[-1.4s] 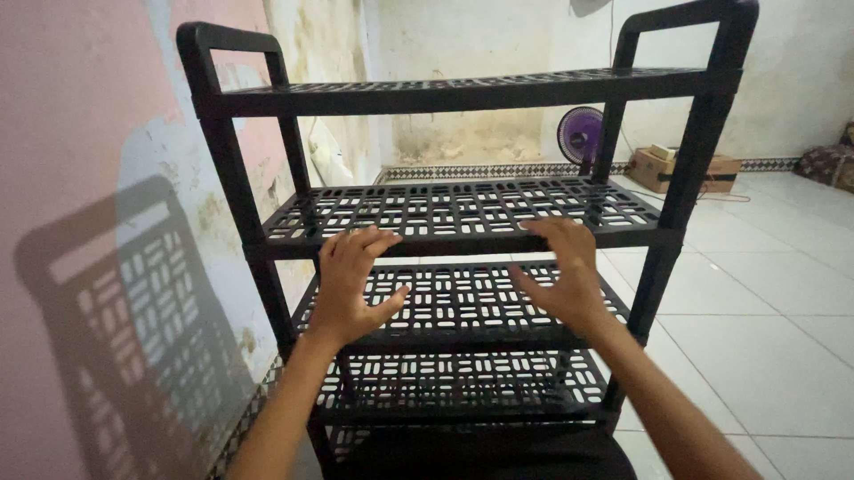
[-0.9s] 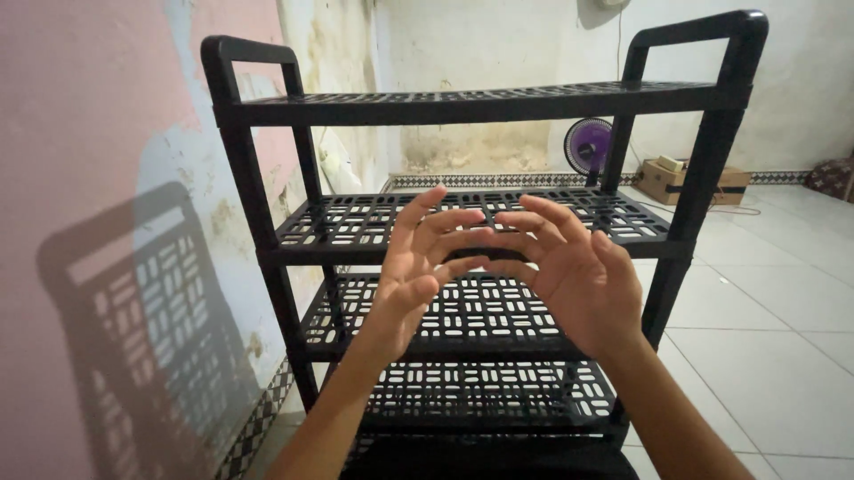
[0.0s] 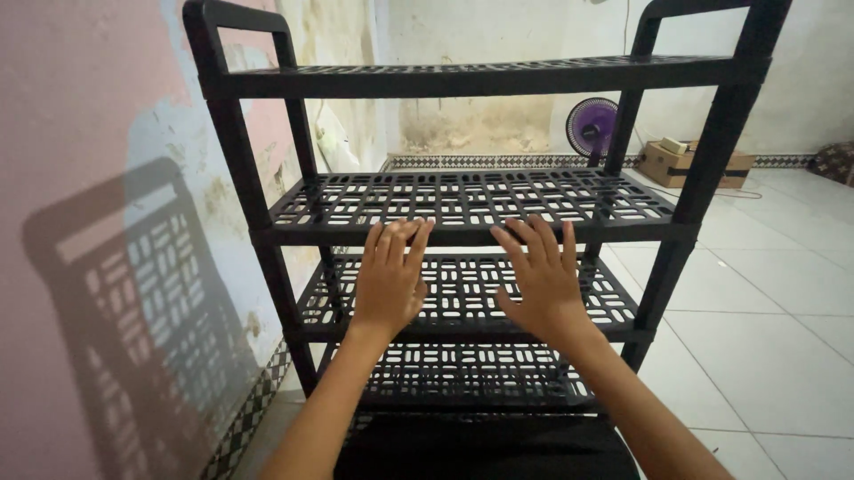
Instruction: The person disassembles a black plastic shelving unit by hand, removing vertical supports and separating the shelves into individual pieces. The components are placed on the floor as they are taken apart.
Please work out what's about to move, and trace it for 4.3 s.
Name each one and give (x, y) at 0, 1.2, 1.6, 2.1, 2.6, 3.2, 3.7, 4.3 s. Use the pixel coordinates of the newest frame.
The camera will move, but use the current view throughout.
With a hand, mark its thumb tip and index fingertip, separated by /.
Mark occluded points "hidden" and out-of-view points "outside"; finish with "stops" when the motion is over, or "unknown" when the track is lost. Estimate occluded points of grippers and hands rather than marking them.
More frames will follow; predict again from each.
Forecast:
black three-shelf rack section with handles: (474, 200) (471, 202) (462, 201) (476, 165) (567, 143) (698, 141) (814, 154) (824, 221)
black two-shelf rack section with posts: (467, 380) (458, 385) (454, 379) (429, 346) (431, 335) (445, 338) (464, 316) (431, 294)
left hand: (421, 273)/(434, 213) (282, 249)/(289, 256) (282, 251)/(285, 260) (313, 178)/(318, 192) (447, 149)/(421, 125) (467, 317)/(461, 305) (512, 364)/(515, 326) (518, 373)/(517, 340)
right hand: (498, 288)/(497, 227) (496, 381)/(475, 292) (503, 293)/(503, 221) (528, 250)/(548, 177) (500, 177)/(446, 144) (583, 142)/(600, 127) (749, 235)/(842, 197) (783, 315)/outside

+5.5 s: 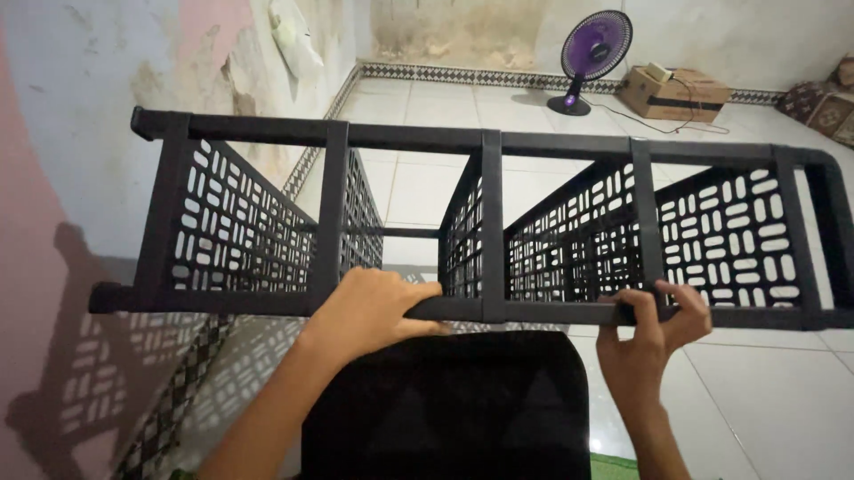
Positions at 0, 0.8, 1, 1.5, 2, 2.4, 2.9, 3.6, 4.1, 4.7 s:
black three-shelf rack section with handles: (627, 233) (623, 266) (624, 269) (624, 269) (620, 251) (624, 234) (619, 232) (623, 276) (637, 294) (635, 293)
black two-shelf rack section with posts: (287, 220) (275, 264) (274, 264) (273, 265) (277, 249) (289, 234) (286, 228) (275, 274) (281, 301) (280, 306)
left hand: (445, 331)/(428, 299) (496, 384)/(474, 350) (493, 387)/(469, 355) (472, 377)/(457, 361) (495, 364)/(469, 329) (500, 340)/(465, 322) (495, 338)/(466, 297) (499, 305)/(480, 257) (502, 231)/(494, 195) (503, 233)/(488, 193)
right hand: (605, 309)/(619, 307) (512, 378)/(515, 341) (506, 377)/(514, 337) (510, 376)/(514, 332) (503, 358)/(517, 316) (495, 329)/(486, 275) (483, 330)/(490, 273) (483, 390)/(474, 293) (499, 245)/(510, 187) (511, 277)/(528, 206)

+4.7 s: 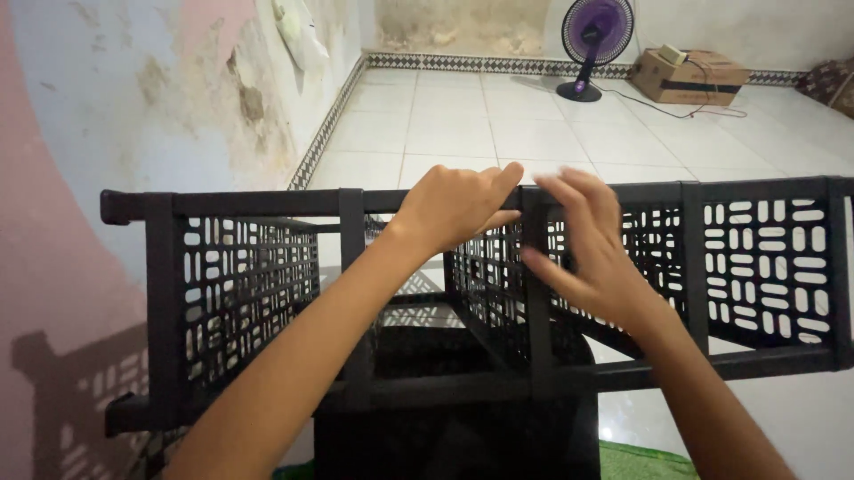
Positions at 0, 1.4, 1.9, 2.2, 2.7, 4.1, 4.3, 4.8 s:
black three-shelf rack section with handles: (654, 273) (614, 201) (620, 216) (629, 218) (628, 218) (539, 182) stops
black two-shelf rack section with posts: (296, 293) (322, 211) (320, 221) (316, 218) (314, 215) (374, 187) (377, 186) (382, 186)
left hand: (517, 216)/(501, 176) (438, 182)/(431, 146) (447, 338)/(444, 324) (439, 349)/(438, 344) (441, 345)/(441, 344) (444, 287)/(444, 282) (447, 279)/(446, 274) (449, 273)/(447, 263)
right hand: (526, 259)/(543, 187) (533, 175)/(556, 136) (497, 341)/(493, 333) (491, 345)/(488, 338) (487, 344)/(492, 338) (485, 283)/(489, 282) (487, 282)/(492, 276) (487, 273)/(491, 267)

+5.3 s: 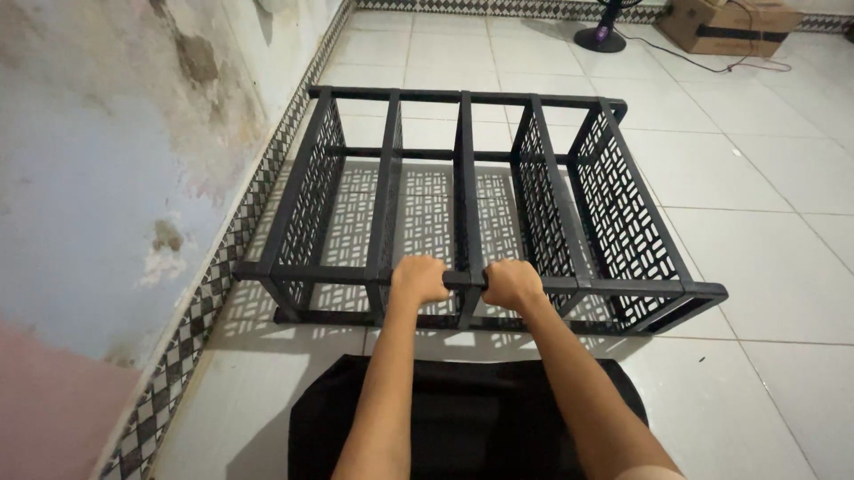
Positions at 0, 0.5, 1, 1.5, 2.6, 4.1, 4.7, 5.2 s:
black three-shelf rack section with handles: (554, 200) (550, 206) (577, 207) (633, 283) (627, 295) (629, 280) (635, 285) (638, 296)
black two-shelf rack section with posts: (350, 200) (344, 209) (320, 218) (278, 297) (265, 319) (273, 302) (259, 305) (247, 311)
left hand: (439, 290)/(438, 282) (440, 292)/(437, 282) (438, 233)/(450, 207) (502, 283)/(472, 267) (507, 298)/(478, 264) (501, 439)/(498, 388) (487, 462)/(459, 405) (475, 456)/(439, 412)
right hand: (490, 292)/(494, 286) (489, 297)/(492, 287) (512, 232)/(510, 229) (523, 312)/(525, 259) (495, 312)/(522, 258) (488, 427)/(512, 393) (498, 446)/(533, 422) (505, 453)/(529, 415)

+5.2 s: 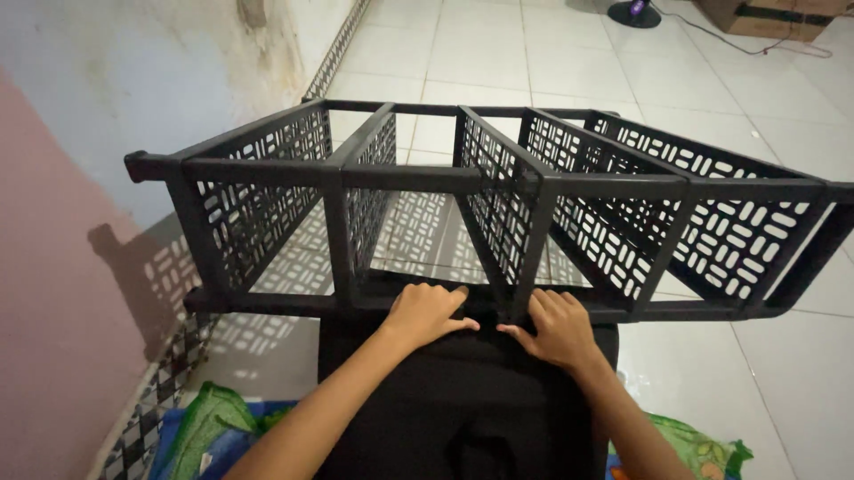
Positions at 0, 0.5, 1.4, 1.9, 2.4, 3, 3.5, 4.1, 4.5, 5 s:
black three-shelf rack section with handles: (621, 207) (636, 208) (649, 204) (669, 202) (688, 202) (701, 208) (703, 206) (663, 202) (670, 181) (675, 194)
black two-shelf rack section with posts: (307, 200) (288, 193) (258, 200) (251, 192) (251, 191) (286, 201) (292, 212) (295, 206) (298, 209) (313, 194)
left hand: (477, 330)/(451, 300) (457, 327)/(430, 301) (424, 321)/(404, 295) (413, 305)/(390, 282) (427, 256)/(399, 240) (348, 184)/(338, 198) (297, 206)/(291, 226) (302, 216)/(294, 238) (306, 221)/(301, 243) (309, 214)/(303, 234)
right hand: (501, 328)/(523, 302) (530, 324)/(549, 293) (601, 311)/(623, 283) (669, 303)/(691, 281) (689, 328)/(707, 309) (686, 344)/(703, 327) (669, 336)/(685, 324) (579, 296)/(594, 282) (576, 257)/(607, 248) (591, 304)/(601, 290)

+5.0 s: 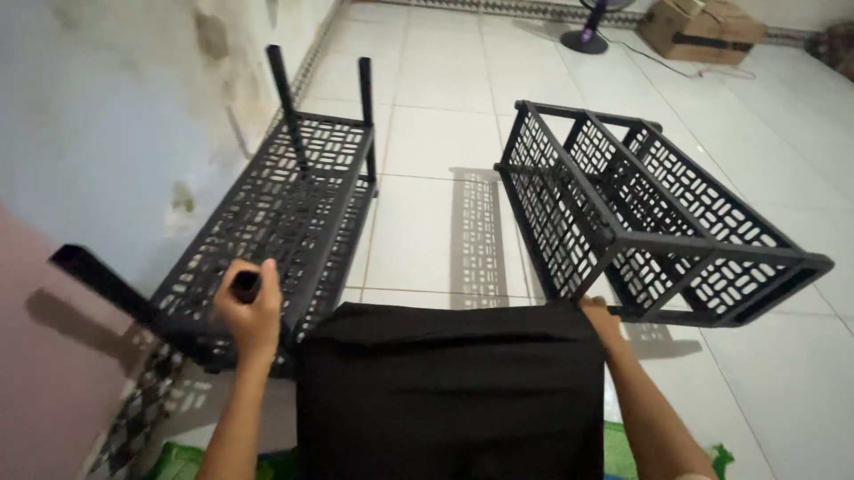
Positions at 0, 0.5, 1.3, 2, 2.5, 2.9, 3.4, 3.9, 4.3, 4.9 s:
black three-shelf rack section with handles: (634, 213) (636, 230) (637, 229) (662, 209) (651, 230) (662, 236) (658, 217) stops
black two-shelf rack section with posts: (274, 240) (293, 220) (295, 219) (290, 226) (308, 206) (347, 181) (417, 188) (419, 197) (429, 200) (439, 208)
left hand: (270, 263)/(264, 284) (258, 257)/(255, 278) (258, 257)/(252, 279) (269, 254)/(266, 276) (303, 228)/(292, 244) (341, 221)/(329, 231) (441, 226)/(429, 235) (476, 235)/(460, 229) (408, 277)/(398, 282) (437, 279)/(423, 266)
right hand: (564, 324)/(571, 309) (603, 338)/(574, 326) (675, 281)/(661, 292) (667, 298)/(662, 308) (654, 343)/(654, 347) (678, 364)/(685, 373) (650, 352)/(677, 383) (543, 316)/(553, 304) (464, 276)/(474, 254) (484, 283)/(506, 272)

